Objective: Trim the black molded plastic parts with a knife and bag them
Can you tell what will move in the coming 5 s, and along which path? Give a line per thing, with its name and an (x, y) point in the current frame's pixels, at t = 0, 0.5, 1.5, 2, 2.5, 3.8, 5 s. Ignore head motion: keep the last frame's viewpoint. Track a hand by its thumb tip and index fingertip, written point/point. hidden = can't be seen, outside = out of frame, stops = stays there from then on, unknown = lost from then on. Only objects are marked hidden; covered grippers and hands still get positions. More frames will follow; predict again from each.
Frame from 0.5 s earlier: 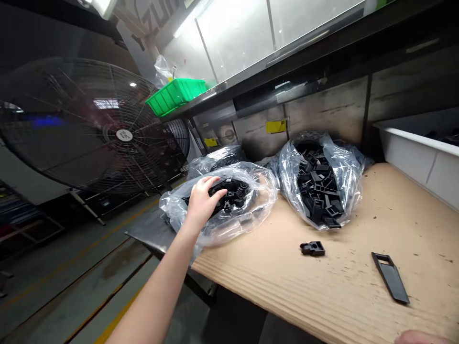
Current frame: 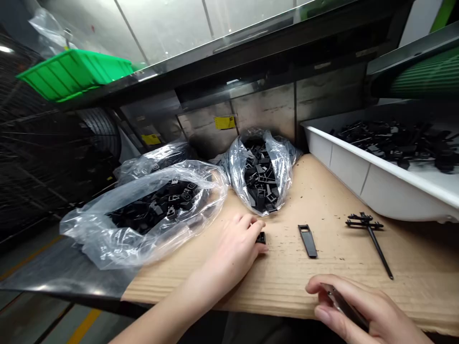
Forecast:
black plastic buckle housing: (260, 238) (298, 271) (297, 273) (298, 276) (291, 271) (289, 272) (293, 275)
metal trimming knife: hidden (347, 289) (331, 283) (316, 281) (333, 311) (298, 318) (338, 306)
left hand: (263, 240)/(268, 234) (302, 282)/(306, 272) (295, 283)/(307, 270) (295, 281)/(308, 269) (289, 271)/(295, 258) (297, 277)/(308, 277) (298, 282)/(311, 278)

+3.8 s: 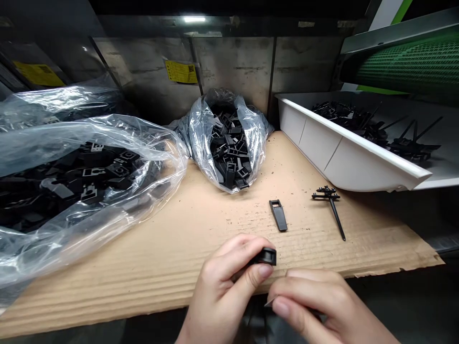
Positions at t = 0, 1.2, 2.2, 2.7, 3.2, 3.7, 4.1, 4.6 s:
black plastic buckle housing: (264, 257) (268, 260) (271, 266) (271, 266) (275, 271) (276, 270) (269, 253) (276, 258)
metal trimming knife: (272, 303) (315, 284) (290, 251) (299, 266) (308, 266) (317, 265) (325, 265) (318, 253)
left hand: (272, 260)/(286, 259) (272, 264)/(288, 260) (280, 274)/(288, 288) (255, 266)/(282, 255) (257, 271)/(287, 265) (260, 269)/(289, 261) (270, 263)/(269, 236) (279, 269)/(287, 251)
right hand: (275, 299)/(275, 331) (298, 296)/(288, 293) (294, 260)/(283, 245) (306, 275)/(293, 280) (298, 280)/(289, 302) (288, 315)/(285, 334) (295, 233)/(299, 261) (287, 260)/(278, 256)

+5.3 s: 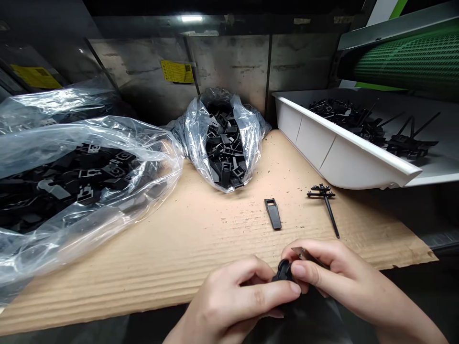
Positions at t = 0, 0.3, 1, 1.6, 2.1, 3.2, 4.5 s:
left hand: (275, 308)/(306, 296) (277, 305)/(304, 292) outside/(298, 295) (295, 324)/(305, 297) (295, 320)/(301, 298) (272, 302)/(302, 292) (280, 316)/(302, 292)
right hand: (283, 263)/(296, 286) (283, 261)/(300, 286) (285, 266)/(291, 284) (282, 266)/(288, 287) stops

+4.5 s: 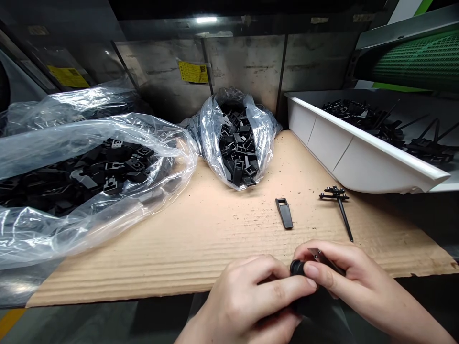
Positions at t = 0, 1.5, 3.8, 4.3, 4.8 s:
black plastic buckle housing: (297, 269) (289, 281) hidden hidden hidden
flat tapered black plastic lever: (285, 213) (285, 213) (285, 213) (285, 213) (261, 236)
metal trimming knife: (325, 260) (326, 261) (321, 233) (299, 217) (298, 249)
left hand: (292, 311)/(315, 289) (299, 307)/(306, 276) unknown
right hand: (296, 263)/(297, 282) (294, 263)/(294, 280) (293, 227)/(293, 236) (286, 225)/(292, 225) (271, 247)/(264, 242)

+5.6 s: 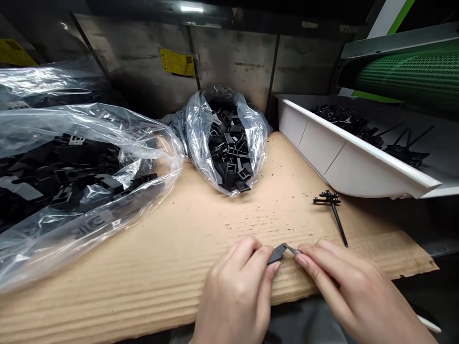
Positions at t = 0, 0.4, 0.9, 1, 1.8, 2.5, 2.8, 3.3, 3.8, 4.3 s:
metal trimming knife: (296, 252) (296, 257) (295, 232) (297, 234) stops
left hand: (268, 264)/(278, 260) (268, 264)/(278, 260) (269, 265)/(278, 264) (268, 265)/(277, 264) (268, 266)/(280, 248) stops
right hand: (305, 262)/(297, 272) (306, 264)/(302, 279) (304, 243)/(303, 261) (305, 242)/(300, 256) (296, 231)/(293, 231) stops

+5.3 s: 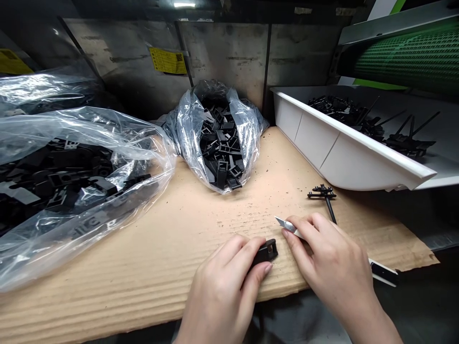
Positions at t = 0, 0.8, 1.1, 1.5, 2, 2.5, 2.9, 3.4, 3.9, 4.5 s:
flat tapered black plastic lever: (263, 253) (264, 260) (265, 259) (266, 256) (266, 259) (268, 260) (270, 261) (266, 265) (246, 259) (255, 259)
metal trimming knife: (292, 228) (291, 242) (291, 244) (295, 244) (306, 250) (291, 261) (289, 251) (308, 315) (282, 263) (271, 264)
left hand: (260, 262)/(271, 243) (256, 265)/(270, 263) (257, 264)/(269, 263) (258, 264)/(269, 264) (258, 263)/(269, 263) (259, 267)/(270, 269) (259, 268)/(272, 270) (257, 261)/(261, 231) (248, 259)/(258, 250) (251, 263)/(263, 257)
right hand: (289, 230)/(287, 228) (277, 244)/(270, 241) (280, 245)/(270, 245) (282, 242)/(272, 241) (294, 251)/(281, 242) (300, 269)/(290, 276) (300, 258)/(293, 273) (279, 283)/(265, 277) (287, 274)/(267, 256) (277, 270)/(268, 282)

